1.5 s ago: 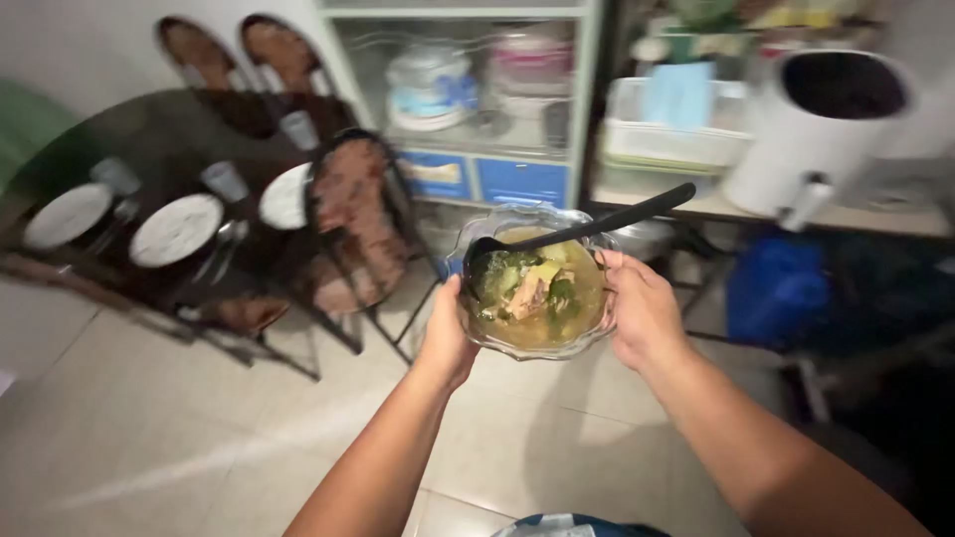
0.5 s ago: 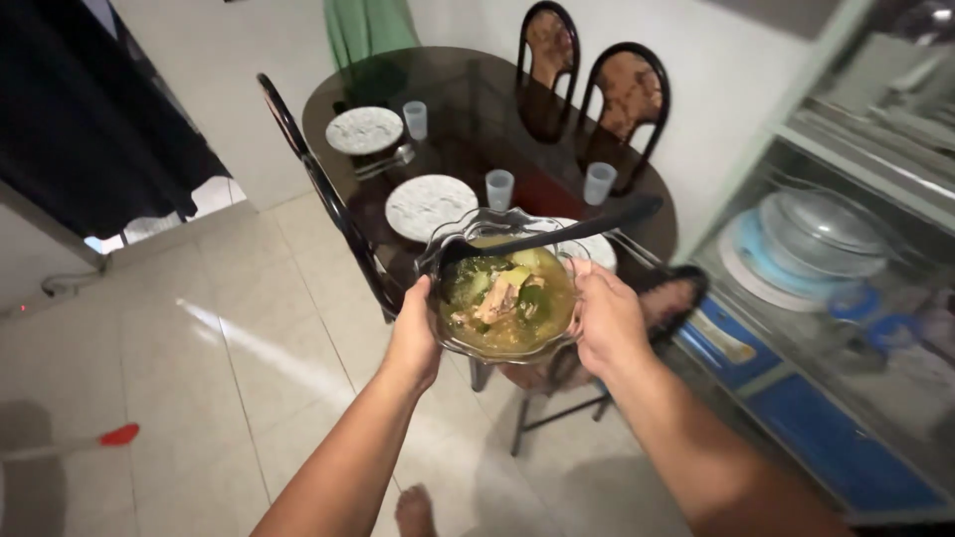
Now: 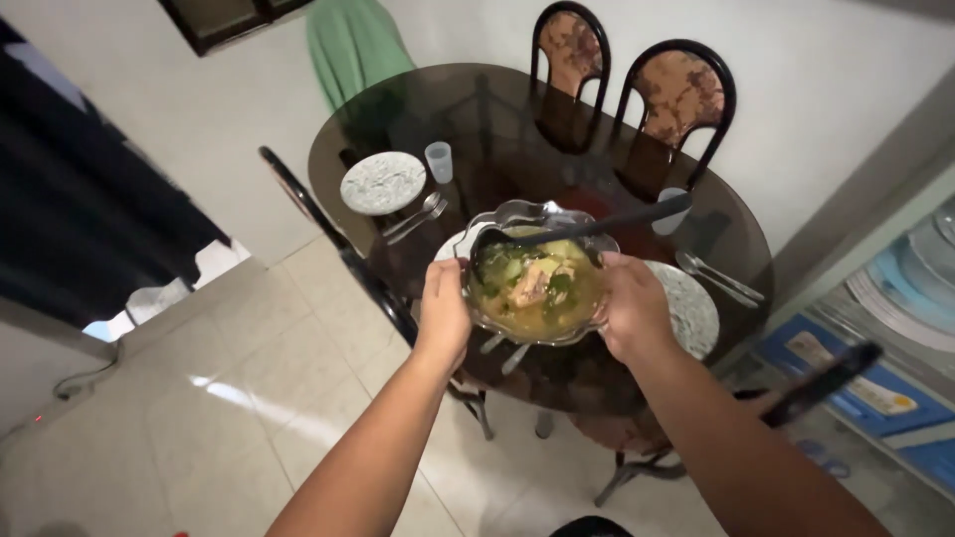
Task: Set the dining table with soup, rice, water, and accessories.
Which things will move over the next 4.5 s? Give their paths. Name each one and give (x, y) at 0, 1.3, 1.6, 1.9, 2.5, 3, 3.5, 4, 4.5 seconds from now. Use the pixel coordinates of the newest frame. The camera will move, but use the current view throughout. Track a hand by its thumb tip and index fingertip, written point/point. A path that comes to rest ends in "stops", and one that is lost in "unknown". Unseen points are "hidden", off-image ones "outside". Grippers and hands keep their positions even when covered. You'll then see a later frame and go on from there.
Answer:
glass bowl of soup with black ladle: (536, 279) (528, 191) (527, 195) (526, 196) (525, 187) (525, 187) (525, 187) (525, 187) hidden
blue-front cabinet drawer: (928, 455) (928, 455) (928, 455) (928, 455) (928, 455) (928, 455) (928, 455) (928, 455) outside
left hand: (450, 264)/(467, 262) (487, 159)/(493, 175) (487, 165)/(491, 175) (488, 166)/(493, 180) (548, 164)/(549, 161) (727, 245)/(695, 246) outside outside outside
right hand: (606, 266)/(600, 263) (562, 166)/(559, 172) (558, 175)/(557, 177) (555, 181)/(556, 180) (580, 154)/(588, 150) (819, 258)/(817, 253) outside outside outside

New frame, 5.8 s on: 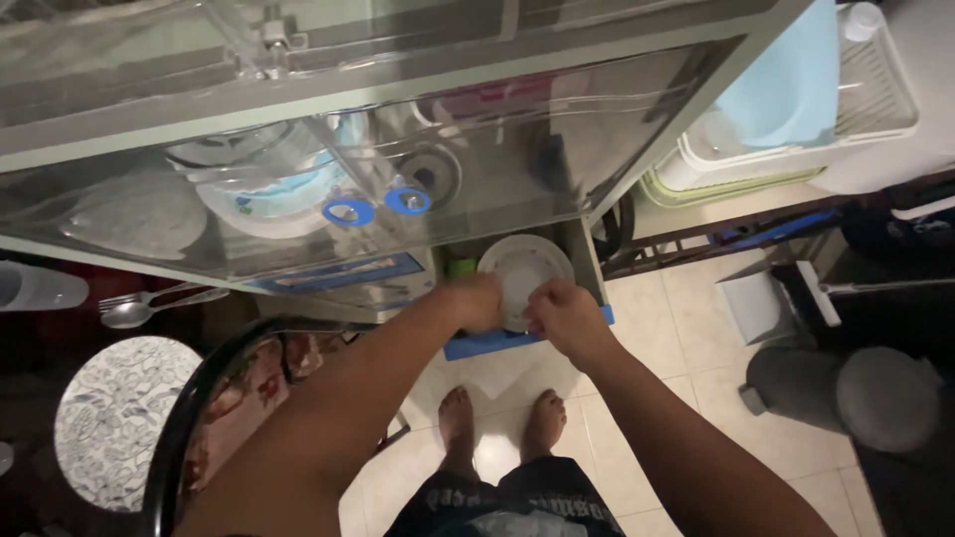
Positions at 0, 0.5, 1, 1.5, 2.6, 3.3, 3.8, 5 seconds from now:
small scalloped glass dish: hidden hidden hidden (511, 261) outside outside outside outside
blue-front cabinet drawer: (528, 333) (532, 330) (532, 328) (539, 298) (581, 337) hidden hidden hidden
left hand: (495, 322)/(486, 313) (480, 244)/(472, 227) (485, 240)/(478, 226) (511, 282)/(504, 276) (952, 343)/(928, 329) outside outside outside
right hand: (536, 298)/(530, 302) (535, 335)/(539, 349) (533, 338)/(545, 345) (536, 325)/(541, 329) outside outside unknown

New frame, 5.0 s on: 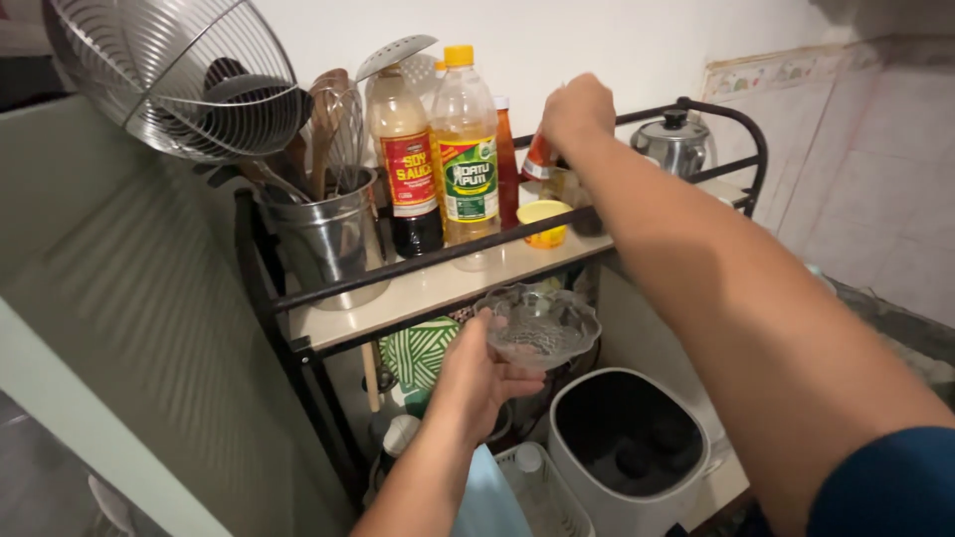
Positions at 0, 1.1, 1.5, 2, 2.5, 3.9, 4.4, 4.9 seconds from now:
small scalloped glass dish: (539, 325) outside outside hidden hidden hidden hidden hidden
red Rajah Puro sauce pouch: (542, 154) outside hidden hidden hidden hidden hidden hidden
left hand: (481, 313)/(509, 321) outside outside unknown
right hand: (557, 99)/(563, 113) outside unknown

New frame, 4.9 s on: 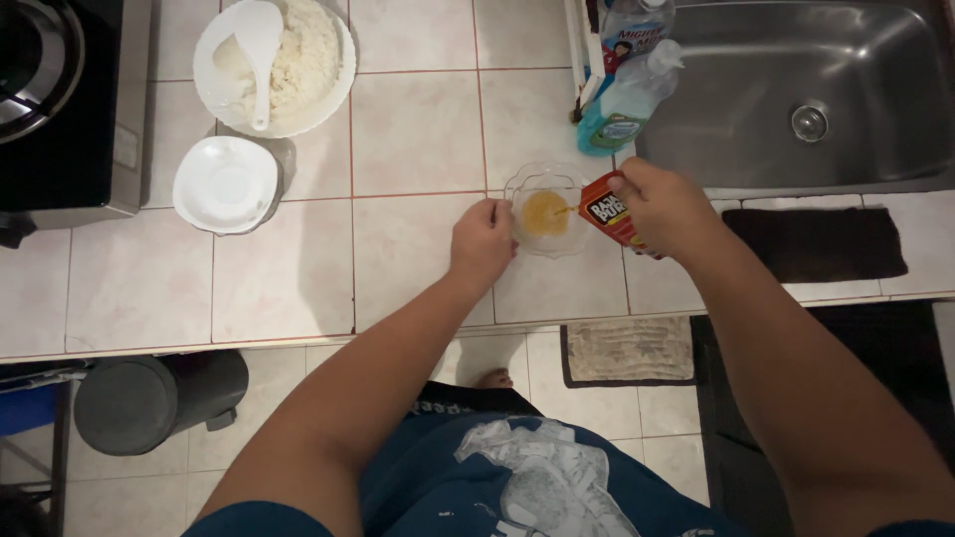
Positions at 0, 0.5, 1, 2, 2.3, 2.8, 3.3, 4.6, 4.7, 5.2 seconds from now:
red Rajah Puro sauce pouch: (615, 212) (612, 216) (632, 213) (389, 284) outside outside hidden hidden hidden hidden
left hand: (507, 201)/(514, 214) (505, 208)/(508, 223) (496, 207)/(494, 220) (350, 235)/(395, 212) outside/(19, 399) outside outside unknown
right hand: (613, 179)/(622, 191) (611, 182)/(618, 194) (653, 179)/(641, 188) (448, 213)/(431, 209) outside outside unknown

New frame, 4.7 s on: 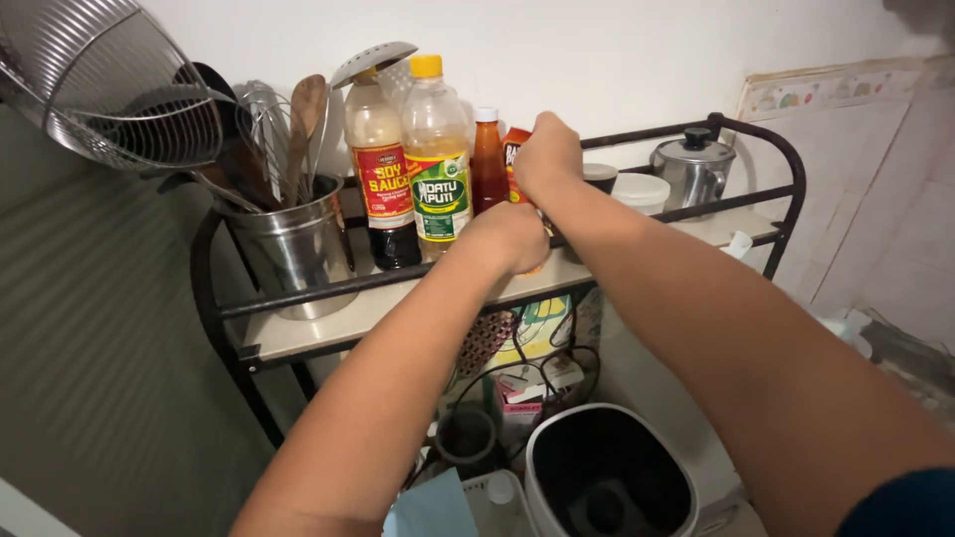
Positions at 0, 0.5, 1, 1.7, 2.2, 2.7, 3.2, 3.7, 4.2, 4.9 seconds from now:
red Rajah Puro sauce pouch: (515, 164) (523, 172) (571, 217) hidden hidden hidden hidden hidden hidden hidden
small yellow tub: (531, 254) (525, 229) (546, 267) hidden hidden hidden hidden hidden hidden hidden
left hand: (534, 241)/(533, 240) (543, 219)/(531, 228) (799, 323)/(770, 315) unknown
right hand: (539, 139)/(536, 137) (531, 180)/(545, 173) (820, 296)/(833, 295) unknown

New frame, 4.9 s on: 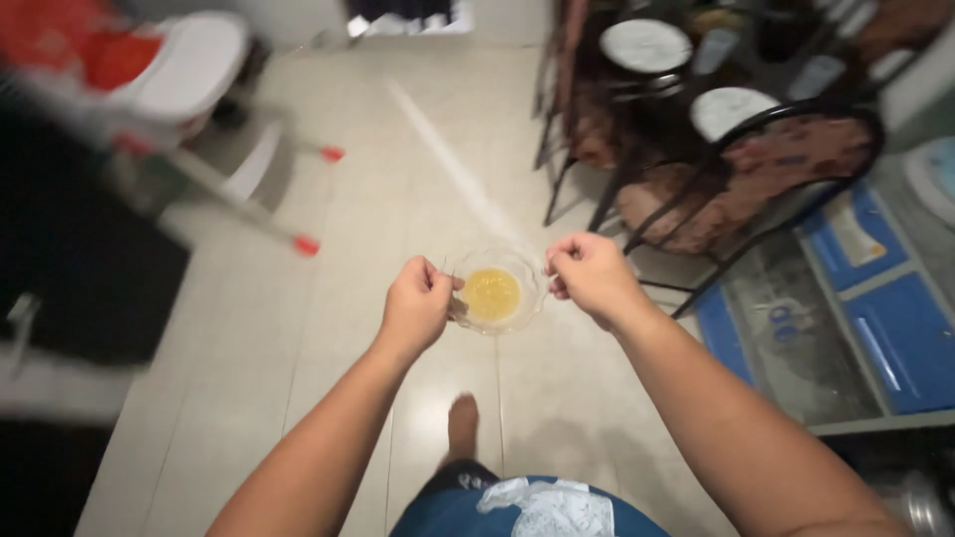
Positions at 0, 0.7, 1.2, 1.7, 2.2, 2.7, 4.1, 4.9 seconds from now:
small scalloped glass dish: (492, 291) (655, 78) (727, 14) (775, 5) (763, 40) (736, 51) outside hidden
translucent plastic cup: (815, 78) (815, 78) (815, 78) outside (730, 5) outside outside hidden
left hand: (443, 274)/(440, 284) (624, 68)/(618, 77) (697, 4)/(687, 14) (723, 13)/(721, 0) (716, 44)/(720, 27) (716, 39)/(720, 20) (619, 2)/(615, 9) (181, 192)/(203, 216)
right hand: (555, 255)/(549, 257) (700, 79)/(690, 83) (760, 20)/(758, 19) (797, 17)/(795, 23) (777, 57)/(776, 61) (747, 71)/(748, 75) outside (195, 151)/(218, 166)

